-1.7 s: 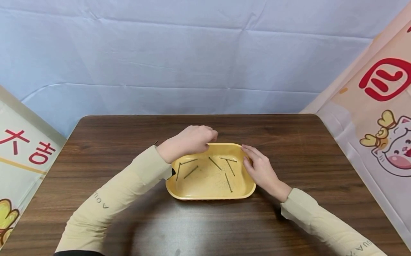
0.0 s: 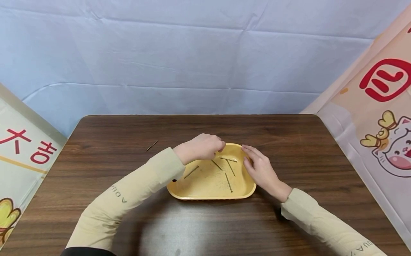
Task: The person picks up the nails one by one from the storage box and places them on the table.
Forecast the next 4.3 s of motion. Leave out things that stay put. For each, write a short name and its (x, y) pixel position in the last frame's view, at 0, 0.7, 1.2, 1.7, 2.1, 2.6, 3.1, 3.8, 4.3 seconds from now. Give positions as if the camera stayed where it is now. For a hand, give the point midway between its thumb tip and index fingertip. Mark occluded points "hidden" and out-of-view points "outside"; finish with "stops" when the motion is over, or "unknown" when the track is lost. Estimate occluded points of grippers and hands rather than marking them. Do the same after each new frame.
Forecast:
left hand: (221, 153) (223, 157) (223, 159) (223, 161) (222, 163) (223, 163) (223, 163) (225, 164) (230, 158)

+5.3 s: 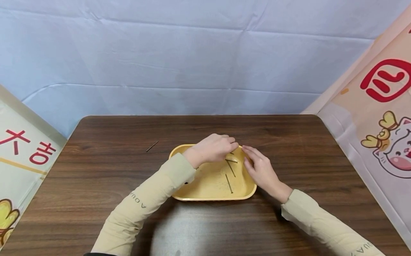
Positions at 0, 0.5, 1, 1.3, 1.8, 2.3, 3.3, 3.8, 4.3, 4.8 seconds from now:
left hand: (233, 149) (235, 146) (233, 142) (232, 140) (229, 138) (225, 135) (209, 128) (201, 124) (194, 124) (187, 125)

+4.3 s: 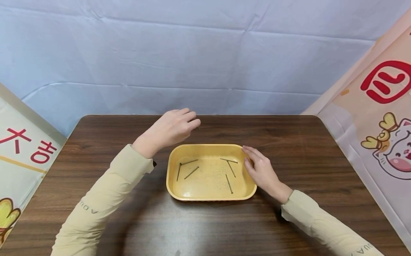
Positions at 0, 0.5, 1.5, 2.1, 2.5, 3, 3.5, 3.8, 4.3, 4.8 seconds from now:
dark metal nail: hidden hidden (181, 128) (174, 130) (169, 132) (166, 135) (163, 139) (161, 141) (159, 144) (157, 148)
left hand: (195, 124) (188, 125) (179, 127) (175, 130) (173, 133) (170, 137) (168, 140) (167, 143) (163, 145) (162, 148)

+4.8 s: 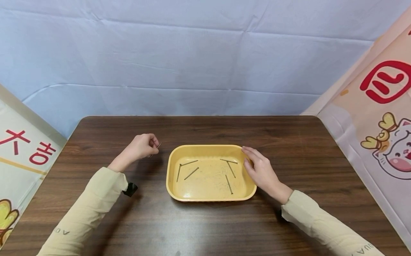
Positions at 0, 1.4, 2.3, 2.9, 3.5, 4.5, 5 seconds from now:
dark metal nail: (157, 148) (155, 154) (152, 159) stops
left hand: (162, 148) (159, 155) (161, 153) (164, 150) (168, 146) (177, 143) (183, 143)

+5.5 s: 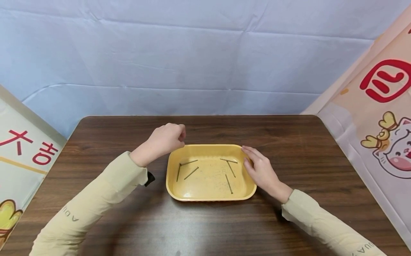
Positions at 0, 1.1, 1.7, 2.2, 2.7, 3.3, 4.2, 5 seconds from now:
left hand: (187, 141) (199, 141) (205, 143) (210, 145) (213, 146) (222, 151) (229, 159) (234, 169)

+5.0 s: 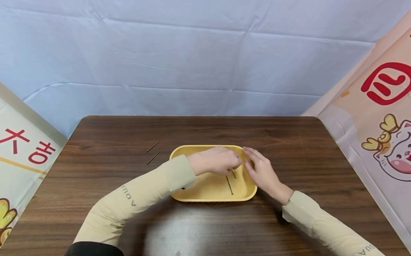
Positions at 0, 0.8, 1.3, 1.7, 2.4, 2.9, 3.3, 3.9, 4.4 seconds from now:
dark metal nail: (229, 185) (229, 185) (229, 185) (229, 185) (230, 189) (230, 188) (230, 187) (229, 179) (227, 171)
left hand: (236, 170) (236, 177) (234, 182) (234, 182) (235, 183) (234, 184) (232, 181) (232, 176) (229, 168)

